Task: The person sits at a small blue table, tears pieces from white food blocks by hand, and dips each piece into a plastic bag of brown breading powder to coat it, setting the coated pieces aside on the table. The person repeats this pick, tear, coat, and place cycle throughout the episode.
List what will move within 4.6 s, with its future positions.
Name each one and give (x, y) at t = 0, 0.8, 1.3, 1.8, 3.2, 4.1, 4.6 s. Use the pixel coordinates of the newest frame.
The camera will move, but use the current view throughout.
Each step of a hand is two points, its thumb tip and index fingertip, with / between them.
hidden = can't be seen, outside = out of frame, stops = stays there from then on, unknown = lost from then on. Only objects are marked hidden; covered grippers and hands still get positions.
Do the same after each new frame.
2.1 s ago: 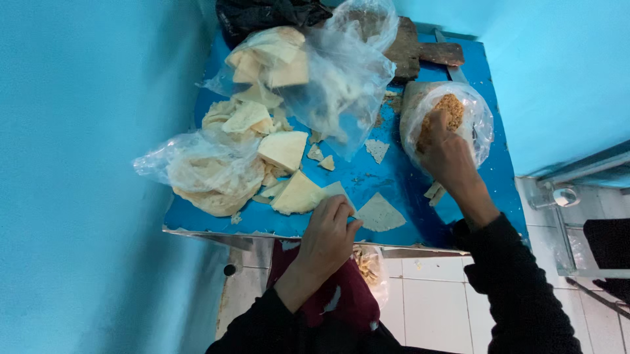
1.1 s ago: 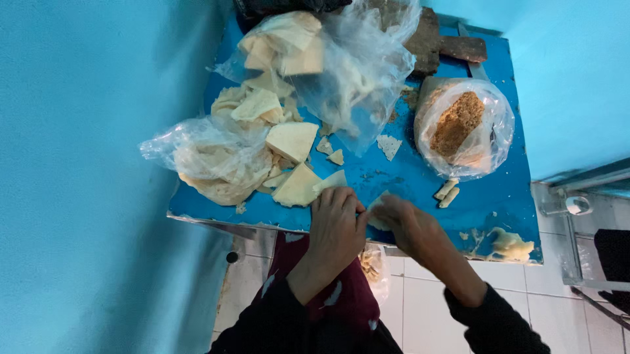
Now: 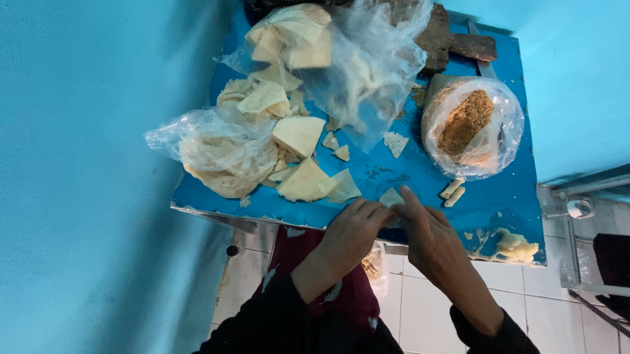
thin pastry wrapper (first, rolled up): (391, 205) (392, 200) (391, 197) (388, 205) (441, 179) stops
thin pastry wrapper (second, rolled up): (343, 187) (343, 187) (343, 187) (343, 187) (400, 214) stops
left hand: (380, 223)/(387, 214) (373, 214)/(376, 207) (374, 210)/(379, 203) (383, 231)/(377, 203) (378, 237)/(382, 219) (377, 226)/(375, 214) (376, 220)/(371, 211)
right hand: (406, 225)/(403, 189) (398, 213)/(406, 178) (403, 209)/(402, 172) (410, 231)/(401, 190) (418, 213)/(390, 191) (433, 135)/(450, 101) (433, 133)/(452, 102)

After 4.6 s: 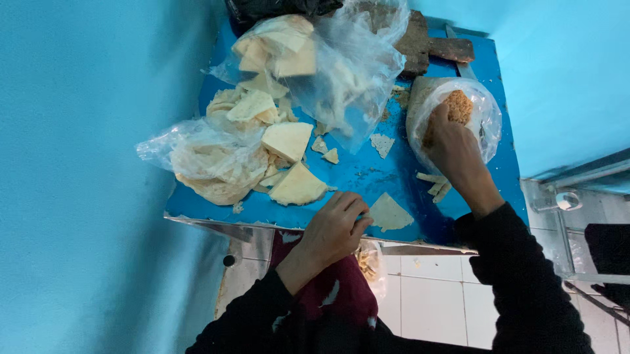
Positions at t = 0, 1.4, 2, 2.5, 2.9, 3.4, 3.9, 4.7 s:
thin pastry wrapper (second, rolled up): (389, 213) (390, 214) (387, 208) (387, 203) (387, 209) (388, 204) (391, 207) (430, 181)
left hand: (369, 222)/(364, 212) (373, 222)/(376, 215) (378, 227)/(381, 223) (378, 225)/(379, 220) (381, 203)/(379, 202) (375, 215)/(379, 200) (374, 217)/(375, 209) (379, 219)/(365, 173)
right hand: (420, 134)/(437, 103) (413, 222)/(422, 187) (396, 238)/(402, 196) (396, 213)/(393, 179) (393, 212)/(389, 166) (395, 212)/(396, 179) (394, 224)/(394, 182) (415, 220)/(406, 185)

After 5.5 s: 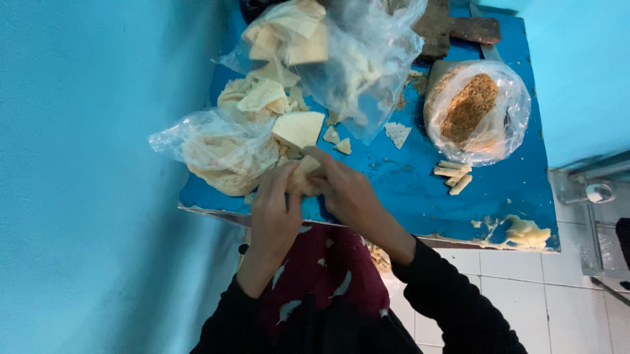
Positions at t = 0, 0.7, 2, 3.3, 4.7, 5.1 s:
thin pastry wrapper (third, rolled up): hidden hidden (383, 203) (379, 225) (388, 188) (388, 188)
thin translucent pastry wrapper: hidden hidden hidden hidden (368, 208) (380, 229)
left hand: (299, 183)/(293, 161) (318, 193)/(305, 158) (377, 218)/(381, 211) (364, 222)/(370, 213) (364, 216)/(363, 205) (363, 221)/(374, 215)
right hand: (313, 182)/(310, 148) (326, 181)/(321, 150) (395, 217)/(413, 193) (390, 215)/(402, 187) (389, 225)/(394, 197) (394, 228)/(404, 185)

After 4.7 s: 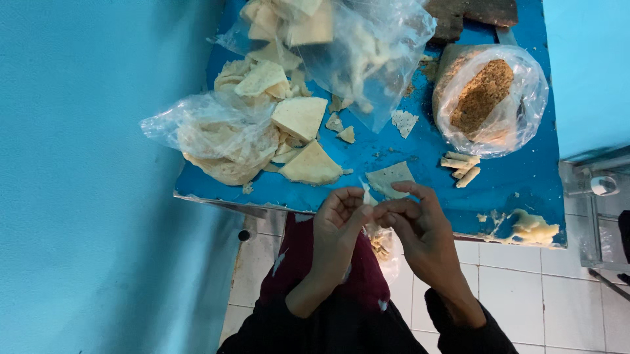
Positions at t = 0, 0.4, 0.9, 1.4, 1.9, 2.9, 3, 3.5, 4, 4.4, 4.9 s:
thin pastry wrapper (third, rolled up): (390, 179) (390, 179) (390, 179) (390, 179) (390, 179) (390, 179) (390, 179) (385, 189) (388, 195) stops
thin translucent pastry wrapper: (369, 200) (381, 221) (391, 225) (380, 212) (380, 215) (342, 158) stops
left hand: (365, 207)/(364, 196) (364, 213)/(375, 206) (384, 228)/(382, 223) (381, 224)/(384, 220) (371, 222)/(373, 221) (308, 167)/(303, 150) (343, 190)/(348, 179) (372, 221)/(374, 205) stops
right hand: (390, 217)/(397, 188) (395, 220)/(407, 176) (399, 230)/(415, 183) (387, 229)/(416, 190) (394, 222)/(416, 190) (366, 189)/(373, 156) (435, 212)/(427, 180) (515, 246)/(504, 210) (430, 206)/(403, 188) (443, 192)/(414, 168) (442, 220)/(407, 215)

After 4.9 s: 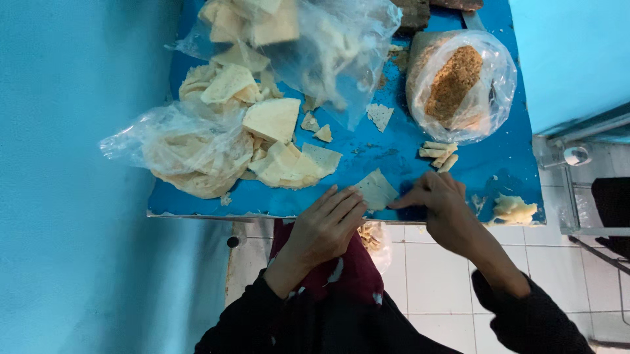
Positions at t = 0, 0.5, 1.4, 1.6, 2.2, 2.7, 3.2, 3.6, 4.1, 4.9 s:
left hand: (363, 221)/(364, 205) (360, 221)/(362, 204) (354, 197)/(343, 185) (353, 197)/(342, 191) (349, 195)/(340, 194) (356, 201)/(360, 191) (360, 203)/(366, 193) (363, 202)/(365, 190) (367, 178)/(364, 175) (363, 214)/(360, 195)
right hand: (428, 209)/(393, 208) (455, 180)/(428, 169) (450, 102)/(473, 78) (390, 175)/(399, 152) (411, 205)/(399, 179) (397, 198)/(395, 168) (381, 212)/(386, 169) (384, 193)/(384, 153) (382, 184)/(383, 137) (396, 205)/(390, 178)

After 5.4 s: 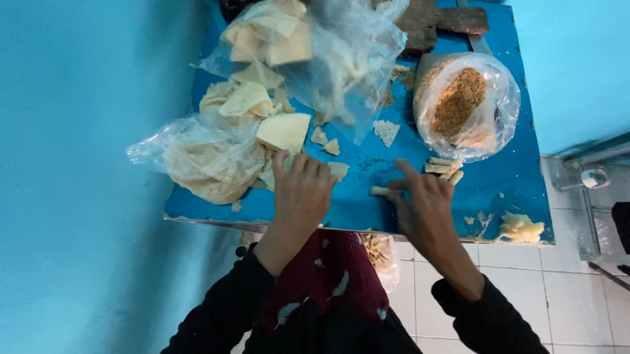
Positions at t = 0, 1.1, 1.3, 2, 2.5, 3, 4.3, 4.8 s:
thin translucent pastry wrapper: (336, 172) (393, 171) (406, 125) (397, 208) (389, 193) (388, 198) (377, 205) (380, 205)
left hand: (337, 178)/(321, 171) (357, 215)/(362, 218) (333, 212)/(340, 209) (395, 220)/(391, 190) (372, 214)/(376, 203) (371, 229)/(371, 214) (368, 236)/(364, 218) (371, 231)/(366, 218)
right hand: (392, 195)/(402, 162) (407, 150)/(400, 138) (421, 150)/(417, 132) (406, 201)/(401, 163) (509, 224)/(484, 190) (506, 256)/(484, 216) (410, 212)/(378, 193) (423, 198)/(384, 182)

